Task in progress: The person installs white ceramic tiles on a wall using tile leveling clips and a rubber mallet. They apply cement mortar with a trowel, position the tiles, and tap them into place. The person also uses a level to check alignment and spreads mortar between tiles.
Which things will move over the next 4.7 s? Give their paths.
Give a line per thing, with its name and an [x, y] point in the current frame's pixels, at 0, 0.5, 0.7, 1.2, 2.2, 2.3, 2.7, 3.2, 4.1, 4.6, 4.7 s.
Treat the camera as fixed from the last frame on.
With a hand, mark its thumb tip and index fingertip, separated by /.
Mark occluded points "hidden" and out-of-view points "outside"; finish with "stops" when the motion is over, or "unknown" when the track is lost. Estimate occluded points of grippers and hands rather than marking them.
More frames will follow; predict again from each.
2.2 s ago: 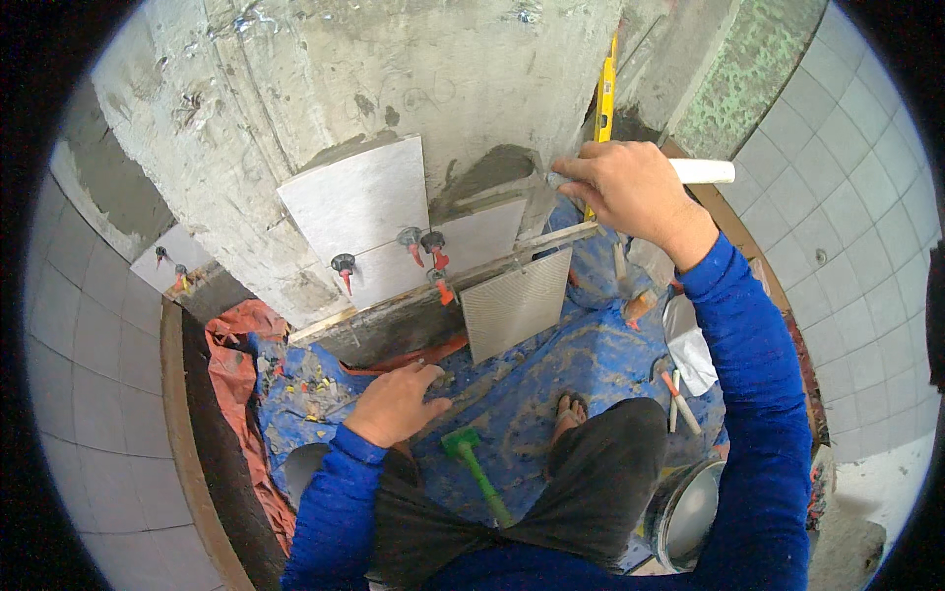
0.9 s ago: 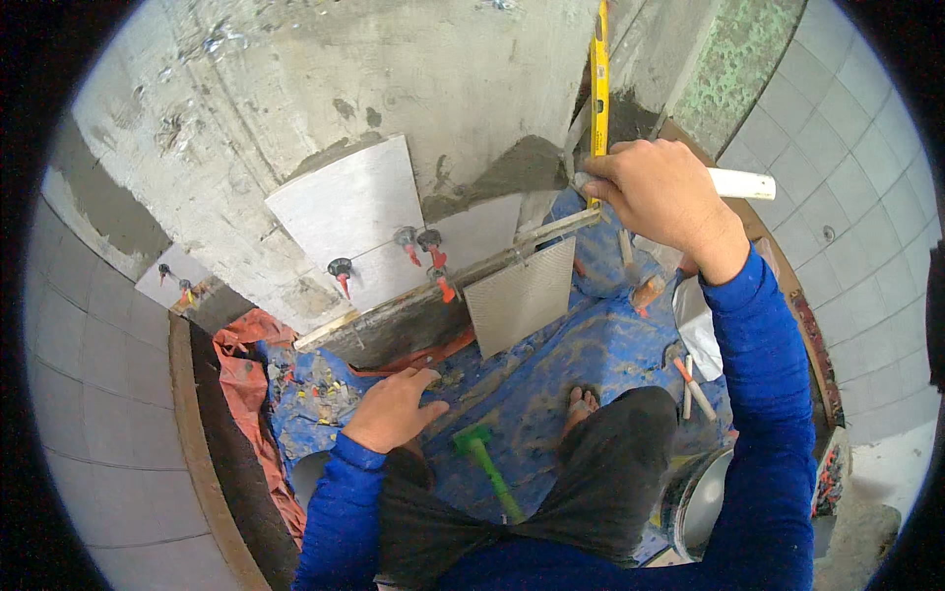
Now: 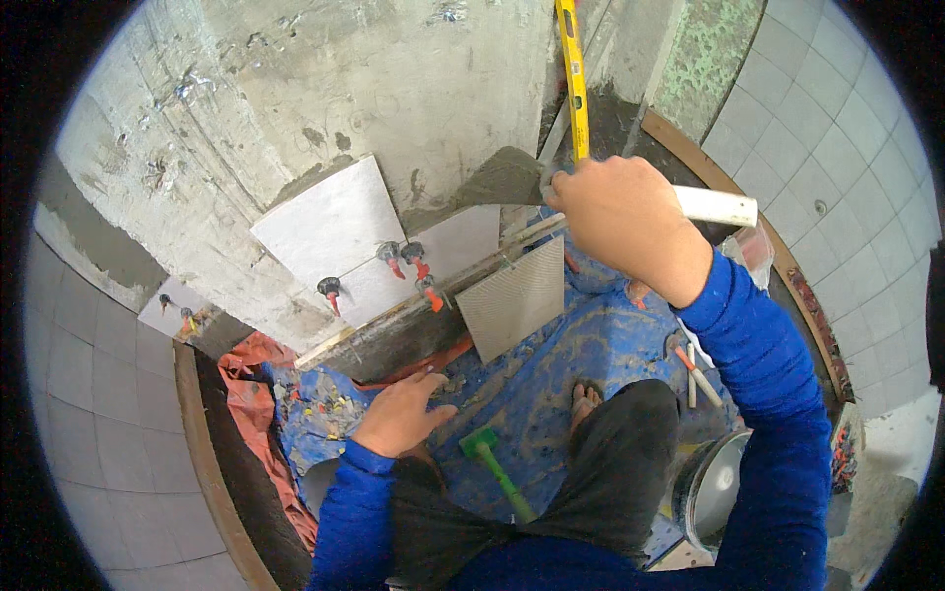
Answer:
trowel with white and blue handle: [555, 192] [514, 187] [513, 165] [573, 182] [520, 240] [515, 238] [493, 249] [479, 220] [528, 220] [483, 221] [498, 222]
right hand: [579, 206]/[586, 209] [509, 201]/[512, 197] [493, 187]/[498, 182] [585, 185]/[597, 179] [526, 256]/[526, 238] [522, 255]/[521, 238] [501, 272]/[500, 240] [485, 241]/[484, 208] [536, 242]/[532, 205] [497, 242]/[492, 208] [509, 246]/[503, 211]

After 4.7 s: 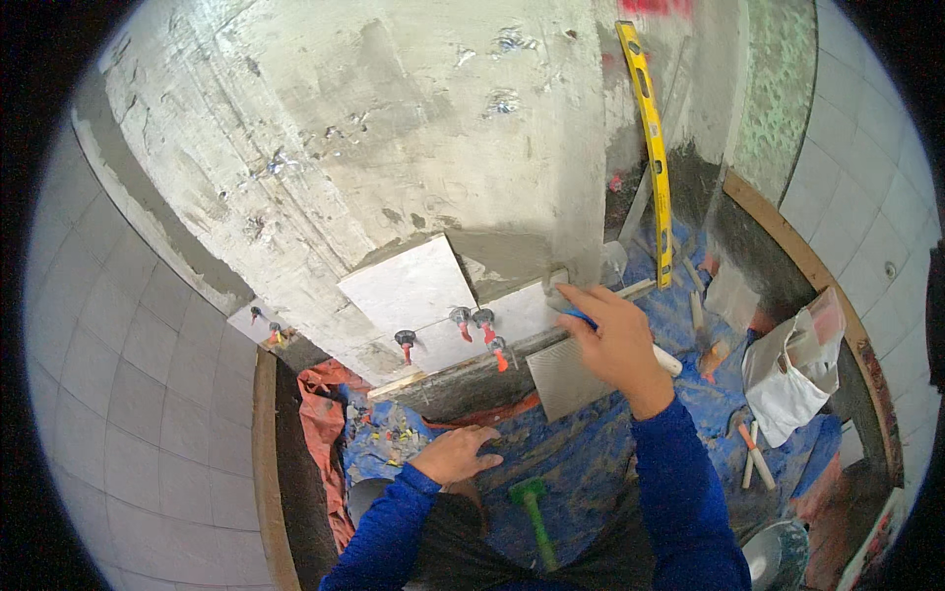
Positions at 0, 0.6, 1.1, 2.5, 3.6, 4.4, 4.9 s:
trowel with white and blue handle: [558, 298] [529, 234] [519, 225] [443, 462] [526, 370] [546, 350] [534, 353]
left hand: [499, 460]/[494, 433] [526, 452]/[521, 426] [525, 455]/[518, 428] [449, 551]/[465, 534] [523, 426]/[535, 401] [531, 406]/[531, 398] [521, 412]/[527, 401]
right hand: [566, 322]/[564, 289] [568, 251]/[529, 213] [564, 236]/[511, 208] [485, 490]/[480, 464] outside outside outside

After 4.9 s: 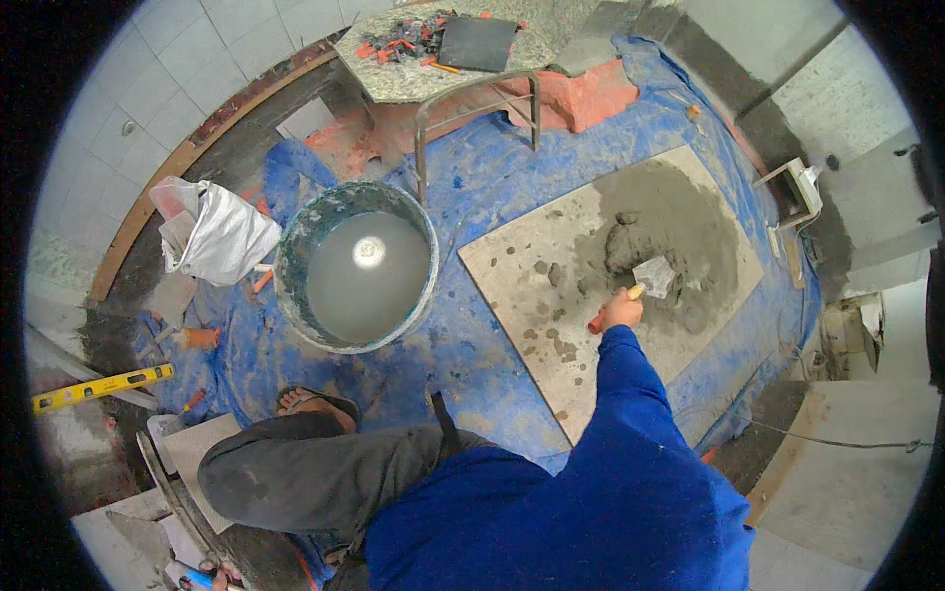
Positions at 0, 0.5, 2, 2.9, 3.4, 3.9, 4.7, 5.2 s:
trowel with white and blue handle: [177, 569] [198, 560] [251, 536] [141, 510] [102, 523] [197, 519] [222, 492] [205, 537]
trowel with orange handle: [633, 293] [620, 312] [228, 542] outside outside outside outside outside
left hand: [216, 573]/[216, 562] [233, 564]/[233, 555] [259, 537]/[264, 526] [230, 585]/[228, 580] outside/[250, 590] outside outside outside
right hand: [619, 289]/[617, 298] [610, 307]/[607, 314] [225, 505]/[235, 517] [156, 510]/[135, 517] [133, 534]/[115, 531] [187, 515]/[208, 511] [232, 496]/[217, 487] [215, 535]/[195, 532]

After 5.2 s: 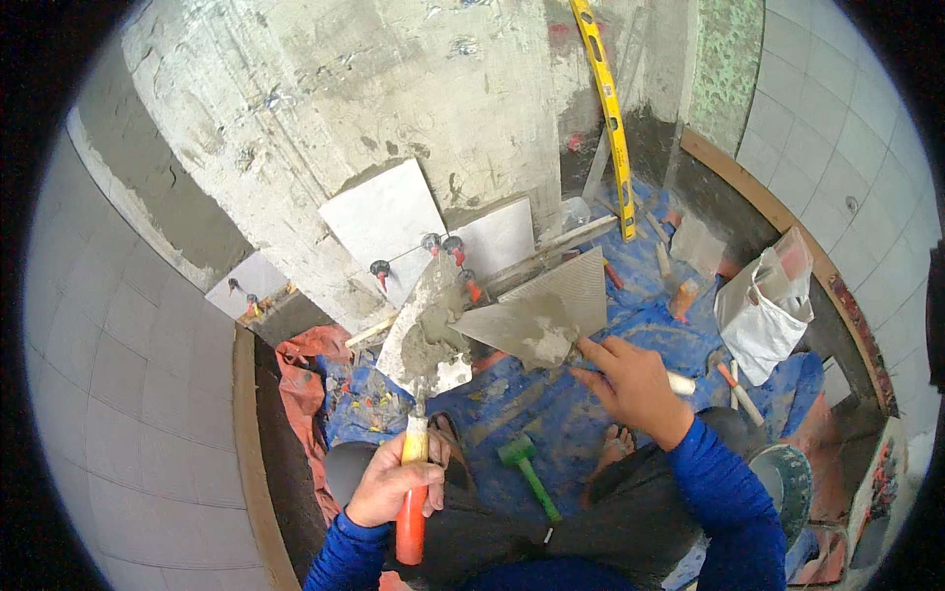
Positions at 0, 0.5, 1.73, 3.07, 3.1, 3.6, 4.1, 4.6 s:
trowel with white and blue handle: [571, 356] [578, 238] [545, 230] [408, 353] [408, 352] [409, 366] [400, 349] [424, 388]
trowel with orange handle: [418, 414] [413, 429] [310, 401] [304, 417] [304, 416] [305, 415] [307, 415] [314, 415]
left hand: [436, 471]/[430, 463] [434, 471]/[428, 463] [316, 410]/[343, 421] [318, 425]/[326, 426] [318, 425]/[326, 426] [320, 424]/[329, 424] [325, 426]/[331, 425] [329, 431]/[342, 430]
right hand: [577, 376]/[578, 341] [580, 258]/[585, 232] [544, 250]/[558, 222] [400, 360]/[405, 366] [401, 359]/[405, 364] [395, 372]/[401, 380] [388, 358]/[394, 368] [415, 401]/[414, 384]

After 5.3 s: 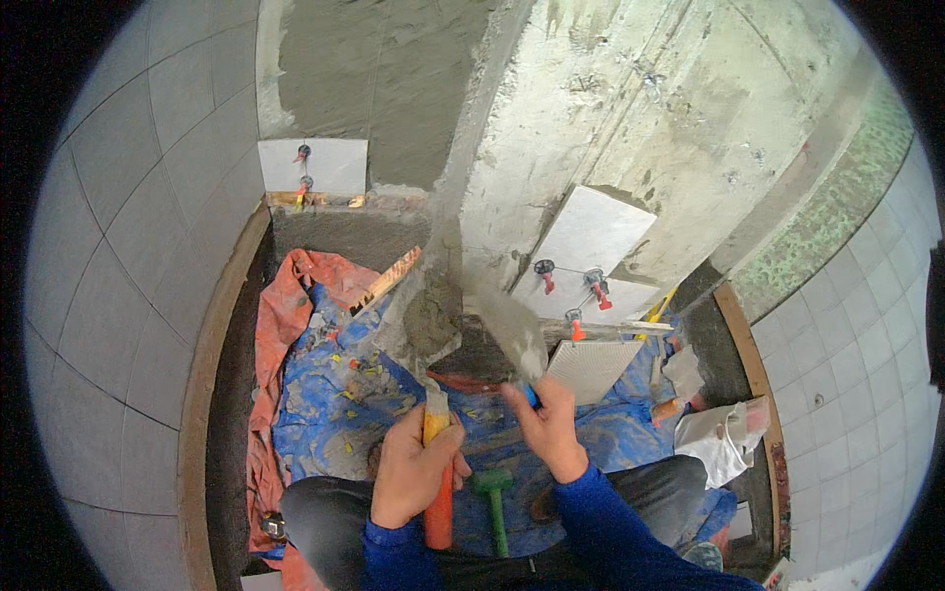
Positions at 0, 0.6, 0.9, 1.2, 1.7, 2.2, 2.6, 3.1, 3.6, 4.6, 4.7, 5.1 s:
trowel with white and blue handle: [526, 384] [493, 339] [484, 336] [493, 337] [490, 344] [485, 323] [481, 325] [479, 308] [455, 363] [577, 399] [569, 393] [536, 405]
trowel with orange handle: [434, 392] [384, 390] [402, 385] [403, 385] [404, 382] [407, 382] [403, 385] [394, 391] [381, 394] [387, 404] [383, 378] [387, 385]
left hand: [461, 431]/[458, 432] [421, 412]/[421, 412] [435, 416]/[435, 415] [437, 415]/[438, 416] [439, 416]/[439, 414] [443, 415]/[442, 417] [440, 419]/[439, 418] [429, 421]/[428, 419] [420, 429]/[417, 427] [407, 472]/[402, 463] [398, 434]/[399, 422] [399, 438]/[400, 422]
right hand: [505, 384]/[514, 375] [481, 346]/[475, 340] [479, 338]/[469, 331] [491, 341]/[480, 336] [473, 346]/[468, 347] [476, 329]/[470, 319] [482, 329]/[471, 319] [478, 307]/[464, 300] [454, 359]/[439, 362] [584, 401]/[566, 407] [576, 421]/[556, 403] [543, 437]/[540, 391]

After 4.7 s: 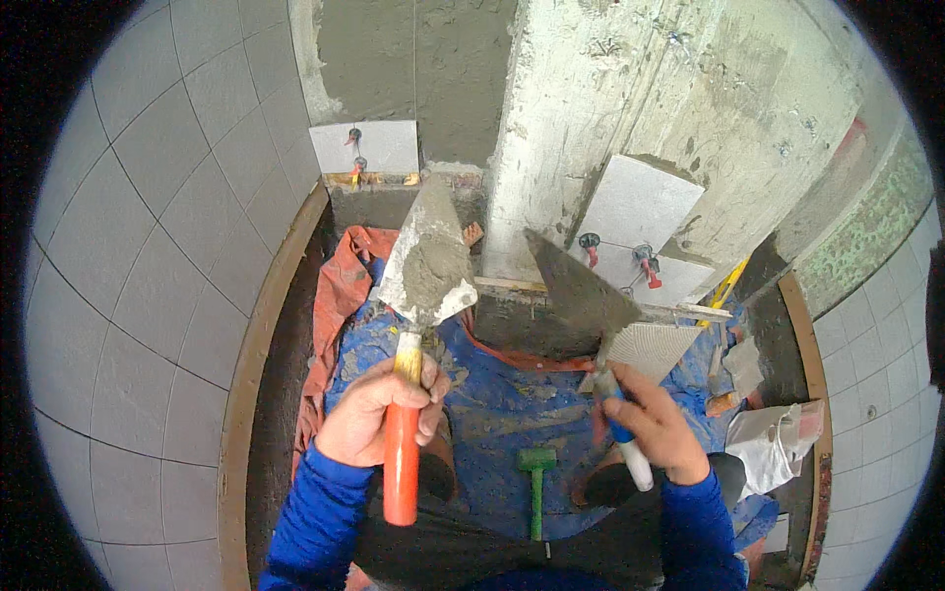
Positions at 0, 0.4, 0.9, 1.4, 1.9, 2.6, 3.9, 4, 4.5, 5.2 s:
trowel with white and blue handle: [604, 372] [571, 383] [564, 358] [548, 353] [498, 350] [485, 307] [508, 217] [506, 224] [525, 268] [526, 323]
trowel with orange handle: [409, 343] [416, 351] [411, 366] [408, 350] [334, 340] [293, 344] [321, 348] [330, 342] [348, 329] [380, 336]
left hand: [418, 397]/[422, 387] [422, 402]/[427, 387] [432, 414]/[429, 406] [426, 393]/[425, 382] [353, 368]/[352, 356] [310, 362]/[307, 349] [341, 364]/[339, 351] [347, 365]/[349, 350] [368, 361]/[366, 349] [398, 380]/[398, 368]
right hand: [608, 402]/[591, 382] [575, 417]/[576, 368] [551, 384]/[567, 357] [536, 361]/[534, 362] [475, 348]/[486, 350] [455, 293]/[468, 301] [451, 209]/[484, 214] [461, 233]/[494, 224] [518, 259]/[509, 251] [513, 328]/[506, 319]

